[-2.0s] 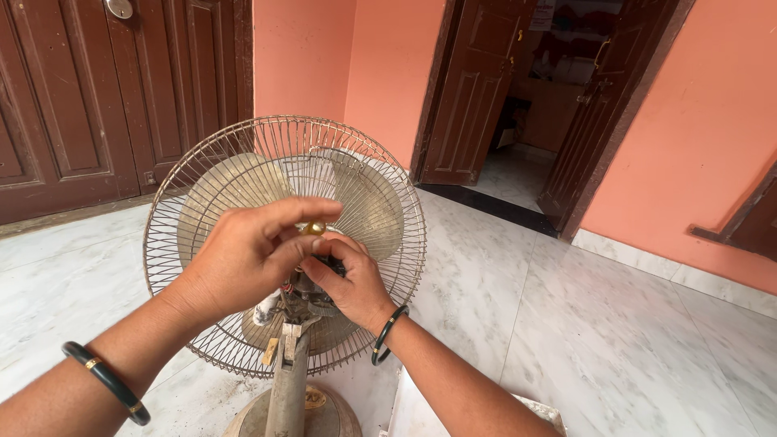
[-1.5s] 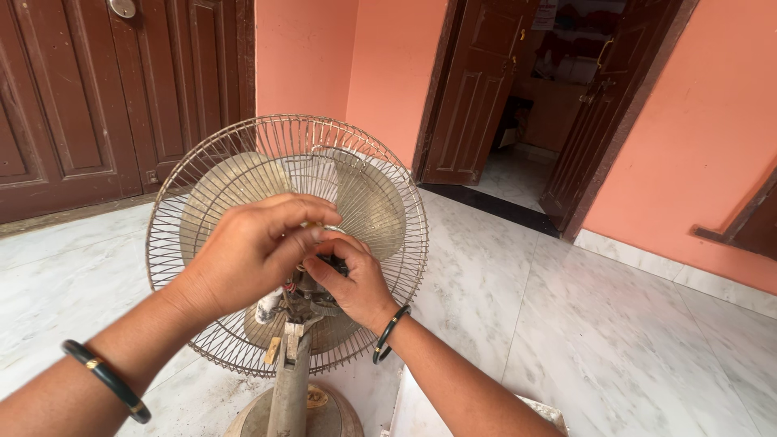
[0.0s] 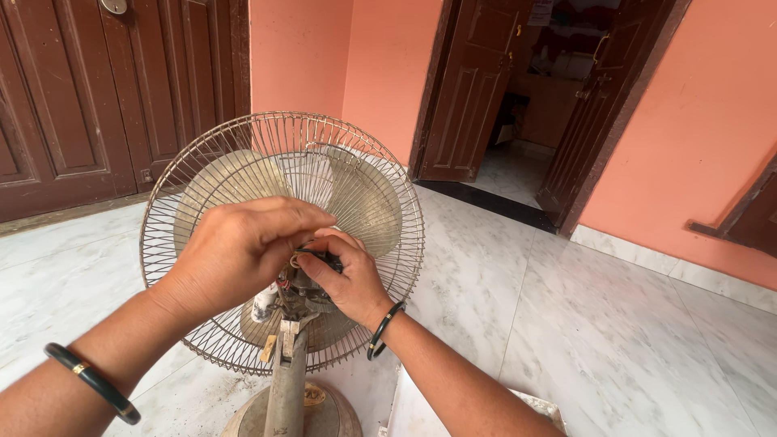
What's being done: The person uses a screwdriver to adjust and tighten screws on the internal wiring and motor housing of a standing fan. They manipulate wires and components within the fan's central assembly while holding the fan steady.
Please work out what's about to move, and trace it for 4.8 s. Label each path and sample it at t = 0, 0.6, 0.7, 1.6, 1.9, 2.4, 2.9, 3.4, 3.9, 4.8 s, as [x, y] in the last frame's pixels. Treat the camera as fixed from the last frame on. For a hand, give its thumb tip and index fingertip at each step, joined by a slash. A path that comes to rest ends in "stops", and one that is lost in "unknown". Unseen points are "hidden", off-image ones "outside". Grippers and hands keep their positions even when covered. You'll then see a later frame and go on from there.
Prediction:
yellow-handled screwdriver: hidden [297, 237] [298, 238] [301, 239] [300, 239] [298, 239] [312, 238] [286, 229] [301, 230] [284, 226]
left hand: [311, 241]/[324, 228] [318, 251]/[323, 233] [318, 254]/[328, 239] [303, 250]/[312, 222] [311, 247]/[321, 223] [316, 253]/[315, 230] [317, 250]/[326, 239] [296, 241]/[302, 209] [325, 242]/[309, 213] [290, 231]/[307, 205]

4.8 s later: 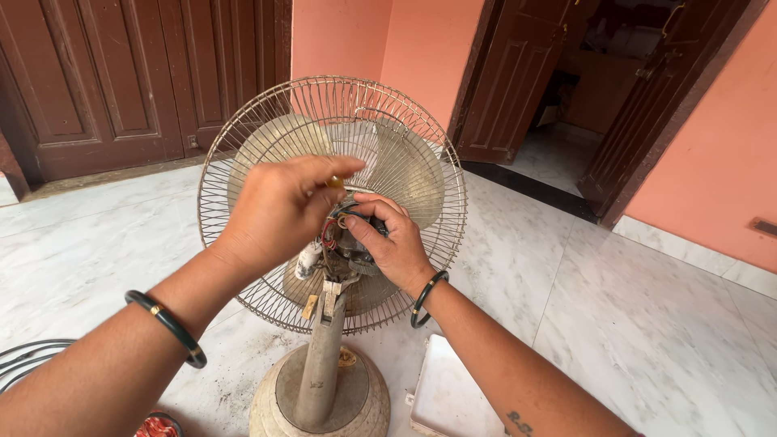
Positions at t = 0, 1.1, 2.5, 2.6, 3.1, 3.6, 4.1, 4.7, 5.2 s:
yellow-handled screwdriver: [335, 185] hidden hidden hidden [354, 323] hidden hidden hidden hidden
small metal screw: hidden hidden hidden hidden [383, 318] [399, 253] [406, 266] [423, 280] [392, 260]
left hand: [341, 190]/[359, 165] [312, 382]/[310, 382] [319, 431]/[316, 418] [332, 408]/[332, 384] [378, 325]/[375, 303] [398, 250]/[395, 242] [405, 210]/[411, 193] [427, 261]/[426, 247] [402, 217]/[383, 222]
right hand: [349, 223]/[352, 217] [347, 295]/[361, 260] [333, 394]/[335, 388] [332, 373]/[336, 362] [380, 281]/[388, 307] [407, 249]/[404, 249] [412, 250]/[409, 244] [415, 283]/[417, 274] [395, 267]/[404, 266]

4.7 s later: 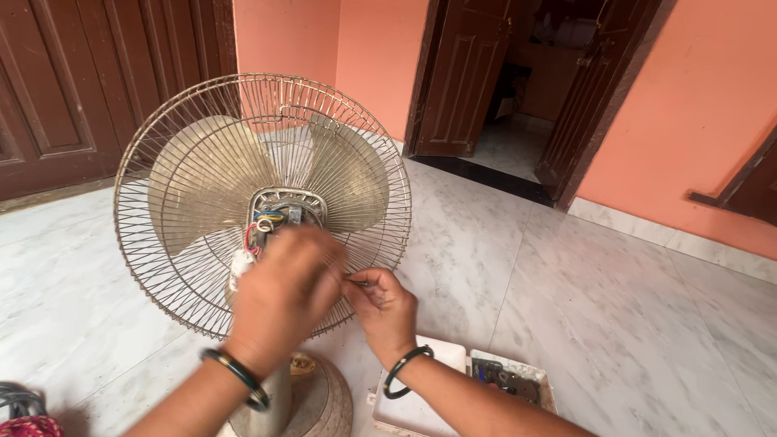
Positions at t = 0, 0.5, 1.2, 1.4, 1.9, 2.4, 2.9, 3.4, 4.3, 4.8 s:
yellow-handled screwdriver: hidden hidden hidden hidden hidden [280, 227] [302, 305] [316, 267] [308, 305] [306, 304]
small metal screw: [357, 283] [323, 265] hidden hidden hidden hidden hidden hidden hidden hidden
left hand: [338, 265]/[336, 251] [315, 221]/[298, 228] [315, 225]/[293, 235] [317, 226]/[295, 234] [316, 227]/[295, 235] [311, 215]/[291, 218] [273, 200]/[278, 249] [330, 255]/[325, 259] [314, 323]/[300, 306] [311, 320]/[296, 310]
right hand: [349, 287]/[351, 277] [327, 272]/[337, 270] [318, 271]/[325, 270] [313, 272]/[322, 269] [313, 277]/[321, 267] [311, 278]/[329, 274] [307, 328]/[296, 317] [344, 286]/[343, 290] [329, 217]/[313, 210] [326, 218]/[310, 215]

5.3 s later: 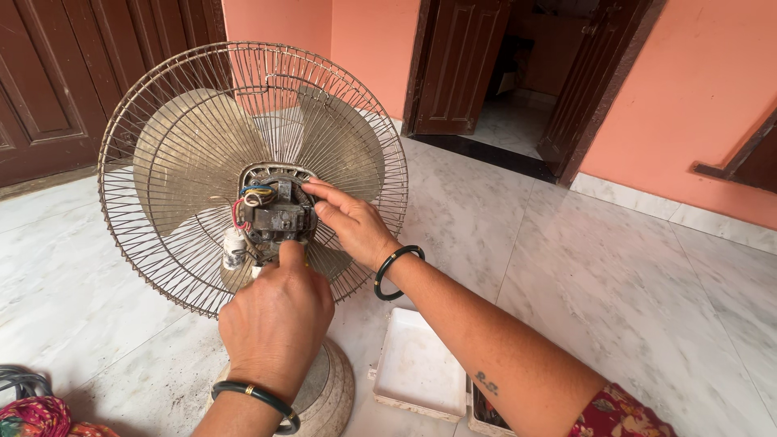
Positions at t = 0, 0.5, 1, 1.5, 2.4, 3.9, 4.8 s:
left hand: [310, 273]/[294, 273] [314, 272]/[307, 265] [334, 265]/[328, 244] [331, 290]/[329, 253] [346, 284]/[329, 258] [331, 290]/[329, 263] [336, 298]/[329, 268]
right hand: [320, 206]/[305, 190] [322, 240]/[306, 186] [315, 239]/[311, 184] [310, 250]/[310, 185] [298, 257]/[313, 188] [289, 251]/[314, 188] [288, 253]/[313, 187]

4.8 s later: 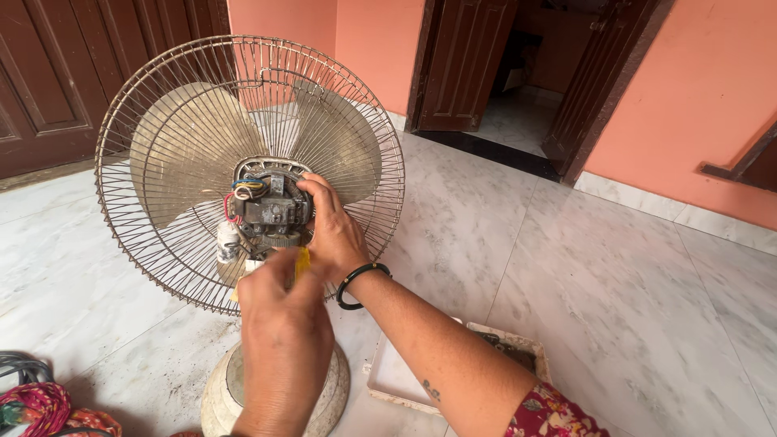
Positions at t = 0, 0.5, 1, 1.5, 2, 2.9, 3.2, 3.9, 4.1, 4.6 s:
yellow-handled screwdriver: [302, 261] [303, 255] [301, 257] [295, 266] [299, 254] [297, 255] [297, 257] [319, 257] [337, 264] [328, 242]
left hand: [322, 293]/[315, 263] [317, 286]/[306, 260] [311, 290]/[305, 264] [321, 275]/[287, 255] [304, 281]/[300, 261] [303, 276]/[301, 256] [305, 269]/[292, 254] [314, 276]/[314, 250] [319, 275]/[323, 246] [263, 193]/[252, 160]
right hand: [279, 247]/[305, 180] [283, 249]/[306, 184] [280, 250]/[305, 180] [284, 244]/[305, 180] [278, 249]/[305, 184] [279, 248]/[305, 183] [282, 244]/[304, 182] [311, 269]/[309, 230] [322, 260]/[321, 231] [320, 246]/[335, 227]

